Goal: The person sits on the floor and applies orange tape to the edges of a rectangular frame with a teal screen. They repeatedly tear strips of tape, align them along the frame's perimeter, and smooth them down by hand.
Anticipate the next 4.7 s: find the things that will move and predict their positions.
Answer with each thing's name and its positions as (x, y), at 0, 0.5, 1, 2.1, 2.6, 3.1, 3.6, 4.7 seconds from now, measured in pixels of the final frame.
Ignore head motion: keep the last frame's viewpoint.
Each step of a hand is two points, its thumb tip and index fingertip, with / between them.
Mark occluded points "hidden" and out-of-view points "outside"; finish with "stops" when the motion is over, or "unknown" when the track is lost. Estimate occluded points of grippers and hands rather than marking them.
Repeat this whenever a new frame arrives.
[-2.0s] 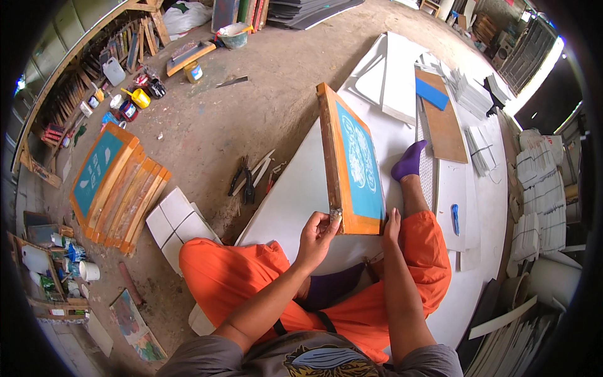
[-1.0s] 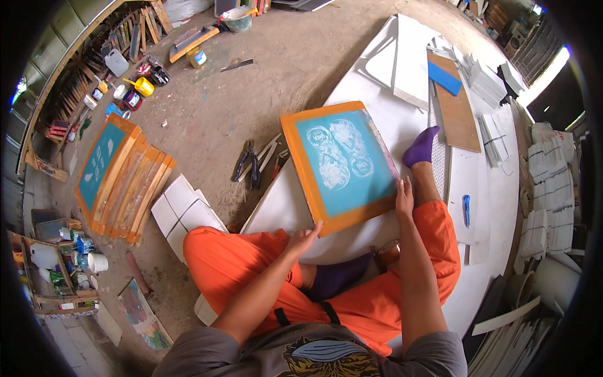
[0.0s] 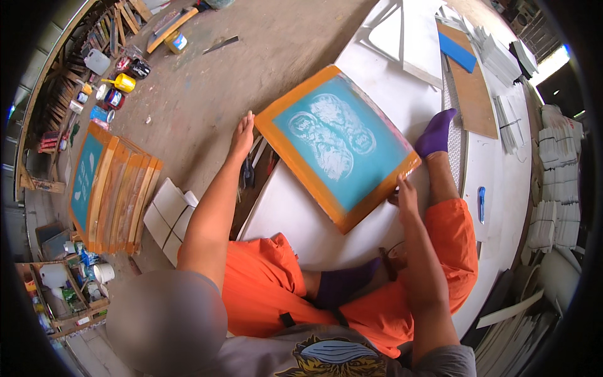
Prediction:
wooden frame with teal sandal-print screen: (336, 143) (342, 147) (340, 158) stops
roll of orange tape: (399, 254) (399, 254) (396, 238) (353, 253) (347, 262) (341, 278) (343, 277) (346, 274)
left hand: (249, 114)/(252, 115) (252, 156)/(252, 155) (298, 194)/(298, 187) (356, 276)/(349, 234) (339, 276)/(334, 236) (332, 288)/(333, 254) (336, 289)/(343, 260) (335, 287)/(340, 252)
right hand: (399, 176)/(394, 177) (413, 236)/(405, 221) (405, 252)/(405, 228) (365, 264)/(376, 229) (363, 277)/(376, 246) (371, 273)/(372, 265) (371, 270)/(376, 266) (367, 268)/(369, 260)

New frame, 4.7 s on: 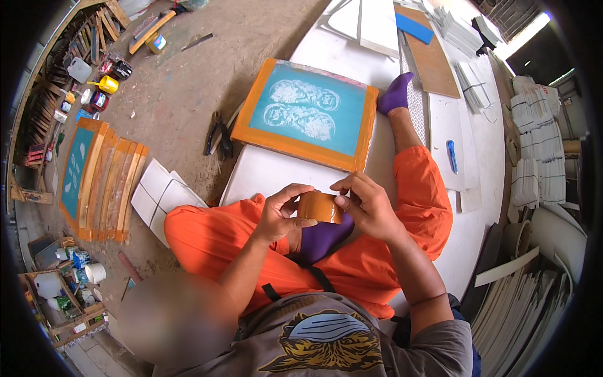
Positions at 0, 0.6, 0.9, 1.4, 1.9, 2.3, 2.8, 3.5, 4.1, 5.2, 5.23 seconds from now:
roll of orange tape: (320, 207) (321, 208) (322, 208) (321, 210) (316, 206) (322, 211) (328, 209) (327, 197) (327, 191) (374, 186) (375, 187)
left hand: (313, 225)/(312, 190) (316, 224)/(315, 190) (313, 221)/(315, 189) (302, 206)/(313, 183) (315, 208)/(313, 198) (315, 204)/(311, 205) (306, 196)/(302, 201) (296, 190)/(293, 184) (279, 176)/(279, 176) (236, 149)/(235, 149) (236, 148)/(235, 148)
right hand: (339, 198)/(340, 190) (341, 198)/(346, 195) (342, 197)/(345, 194) (336, 198)/(339, 196) (318, 205)/(324, 193) (317, 222)/(326, 194) (330, 215)/(326, 194) (323, 208)/(323, 185) (322, 202)/(324, 176) (368, 198)/(373, 178) (368, 198)/(373, 178)

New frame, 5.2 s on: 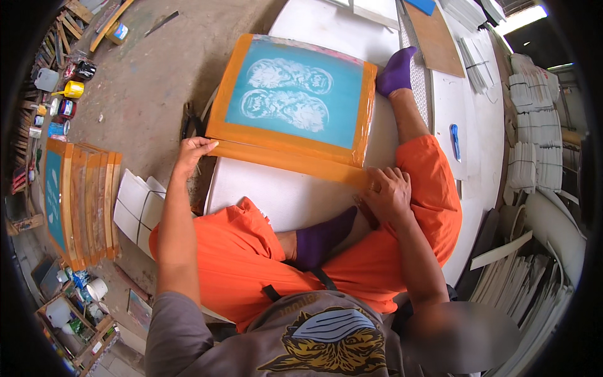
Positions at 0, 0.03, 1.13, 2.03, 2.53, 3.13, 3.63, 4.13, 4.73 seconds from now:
roll of orange tape: (374, 181) (374, 181) (352, 198) stops
red utility knife: (367, 212) (367, 212) hidden (364, 199) (366, 180) (364, 179) (342, 202) (340, 204) (393, 176)
left hand: (214, 144)/(213, 144) (214, 143)/(213, 143) (192, 146)/(193, 146) (184, 149)/(186, 148) (181, 150)/(183, 149) (170, 158)/(173, 158) (171, 160)/(174, 159) (168, 160)/(171, 159) (165, 155)/(168, 152)
right hand: (366, 193)/(372, 171) (367, 192)/(372, 170) (356, 209)/(353, 186) (375, 205)/(375, 200) (358, 184)/(366, 179) (353, 183)/(363, 174) (341, 207)/(344, 199) (339, 202)/(340, 195) (386, 183)/(392, 176)

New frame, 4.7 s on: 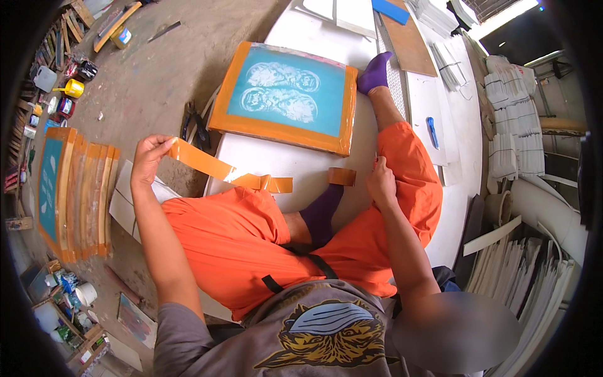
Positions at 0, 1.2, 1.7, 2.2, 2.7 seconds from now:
red utility knife: (377, 162) (362, 185) stops
cut strip of orange tape: (229, 172) (259, 139) (277, 151) stops
left hand: (170, 140)/(173, 140) (183, 124)/(183, 123) (210, 140)/(209, 138) (207, 141)/(205, 141) (204, 142)/(202, 141)
right hand: (371, 168)/(376, 163) (332, 156)/(337, 157) (347, 162)/(349, 159) (345, 169)/(345, 165) (343, 166)/(345, 164)

